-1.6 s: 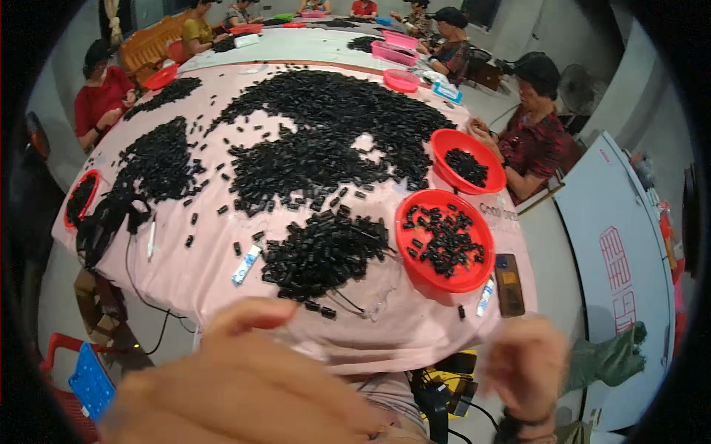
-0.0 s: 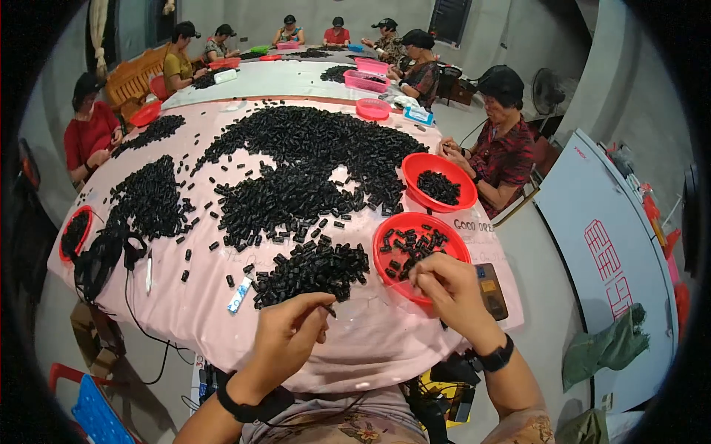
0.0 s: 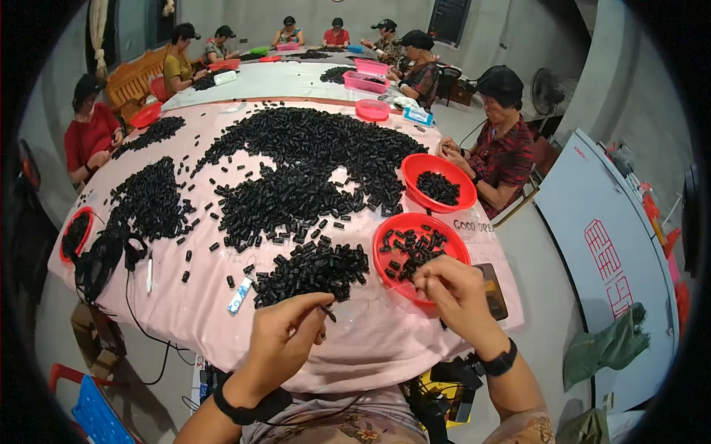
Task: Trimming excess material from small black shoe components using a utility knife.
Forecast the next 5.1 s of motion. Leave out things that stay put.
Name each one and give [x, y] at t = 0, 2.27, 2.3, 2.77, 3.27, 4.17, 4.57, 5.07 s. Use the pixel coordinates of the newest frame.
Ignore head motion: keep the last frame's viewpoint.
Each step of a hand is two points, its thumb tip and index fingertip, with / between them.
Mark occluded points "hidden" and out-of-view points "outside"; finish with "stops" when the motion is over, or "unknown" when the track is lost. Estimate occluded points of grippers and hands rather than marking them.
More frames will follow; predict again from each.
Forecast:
rimless eyeglasses with black arms: [373, 310] [561, 440] [562, 442] hidden hidden hidden hidden hidden

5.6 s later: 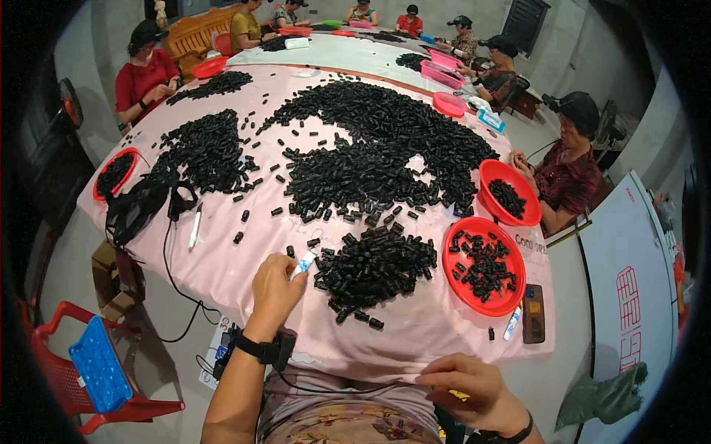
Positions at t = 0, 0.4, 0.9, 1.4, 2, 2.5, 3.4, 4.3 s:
utility knife with blue-and-white handle: [303, 264] [296, 259] [265, 236] [318, 233] [375, 246] [315, 263] [360, 289] [397, 325]
small heap of black shoe components: [374, 268] [374, 268] [374, 268] [374, 268] [388, 273] stops
left hand: [301, 273]/[293, 270] [293, 270]/[286, 272] [269, 246]/[272, 251] [320, 245]/[327, 246] [371, 260]/[370, 258] [317, 278]/[322, 279] [358, 302]/[364, 299] [404, 336]/[403, 338]
right hand: [432, 399]/[419, 378] [431, 378]/[415, 355] [430, 294]/[428, 278] [425, 279]/[419, 268] [415, 283]/[411, 267] [403, 325]/[398, 315] [406, 326]/[398, 318] [405, 348]/[408, 327]

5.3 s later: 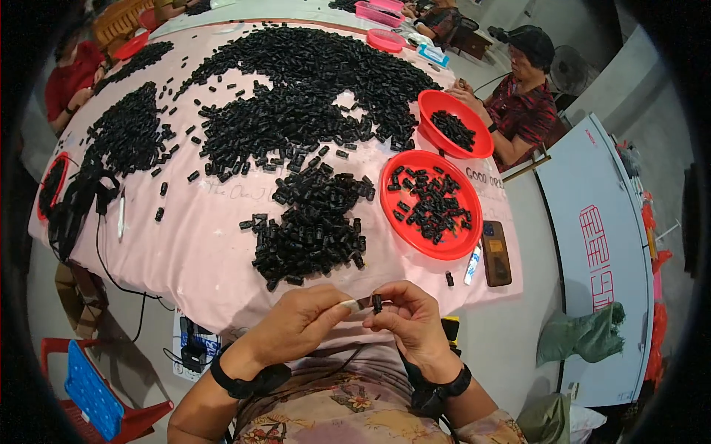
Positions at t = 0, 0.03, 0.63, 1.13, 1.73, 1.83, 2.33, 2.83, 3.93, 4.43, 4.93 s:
utility knife with blue-and-white handle: [351, 305] [351, 306] [359, 322] [363, 324] [368, 326] stops
left hand: [346, 308]/[352, 309] [346, 309]/[351, 310] [351, 318]/[348, 326] unknown
right hand: [376, 315]/[377, 290] [377, 315]/[377, 291] [373, 324]/[374, 292] [377, 327]/[377, 296] [378, 331]/[376, 299] [377, 329]/[376, 297] [373, 333]/[376, 300] stops

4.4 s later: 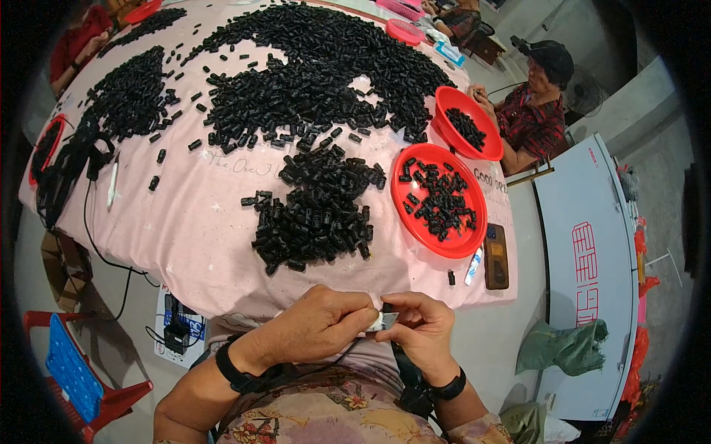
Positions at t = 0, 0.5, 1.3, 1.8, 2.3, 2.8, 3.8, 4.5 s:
utility knife with blue-and-white handle: [375, 323] [377, 322] [379, 326] [379, 327] [378, 325] [376, 321] [364, 283] [362, 275]
left hand: [373, 315]/[362, 325] [373, 314]/[362, 324] [375, 317]/[364, 328] [374, 317]/[363, 328] [373, 318]/[363, 328] [369, 312]/[361, 322] [381, 298]/[377, 287] [386, 295]/[370, 287]

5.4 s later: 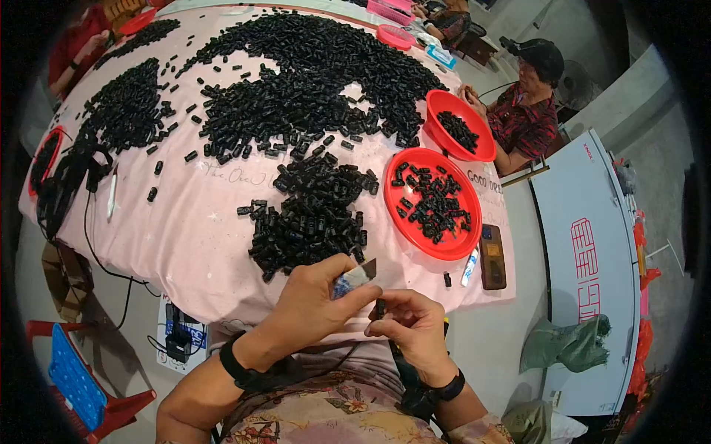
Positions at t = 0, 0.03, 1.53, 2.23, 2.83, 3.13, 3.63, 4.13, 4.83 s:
utility knife with blue-and-white handle: [351, 281] [349, 283] [368, 323] [368, 327] [369, 327] [368, 323] [369, 329] [369, 328] [364, 318]
left hand: [376, 292]/[359, 289] [372, 291]/[356, 292] [367, 309]/[352, 321] [368, 313]/[355, 324] [370, 313]/[356, 325] [368, 309]/[355, 322] [371, 314]/[352, 327] [370, 314]/[353, 327] [361, 305]/[349, 321]

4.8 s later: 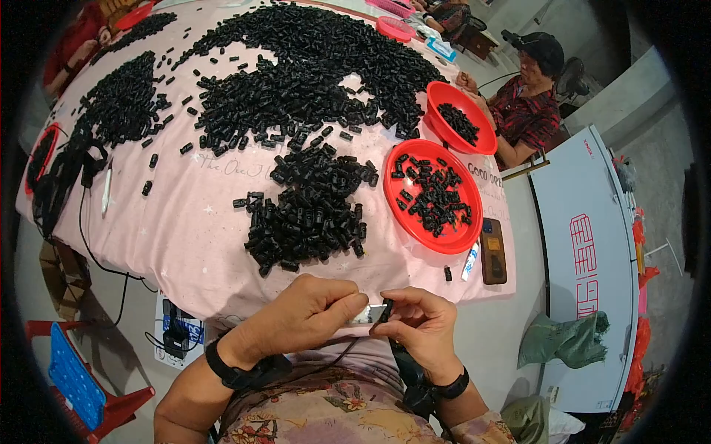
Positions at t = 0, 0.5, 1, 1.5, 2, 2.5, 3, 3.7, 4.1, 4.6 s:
utility knife with blue-and-white handle: [363, 314] [367, 321] [367, 317] [354, 288] [359, 277] [359, 281] [355, 273] [355, 286] [369, 284] [366, 286]
small black shoe component: [386, 311] [385, 309] [387, 309] [389, 305] [380, 311] [379, 314] [381, 306] [391, 291] [386, 289] [383, 288]
left hand: [361, 301]/[348, 317] [366, 309]/[350, 320] [366, 303]/[352, 316] [364, 293]/[355, 302] [377, 299]/[364, 283] [380, 302]/[367, 283] [363, 282]/[354, 282] [373, 302]/[379, 281] [382, 299]/[386, 280] [379, 301]/[386, 285]
right hand: [374, 328]/[383, 292] [373, 330]/[381, 296] [374, 329]/[382, 296] [378, 322]/[385, 289] [378, 322]/[376, 290] [378, 320]/[376, 289] [380, 320]/[378, 289] [400, 295]/[386, 279] [404, 287]/[377, 285] [405, 279]/[373, 285]

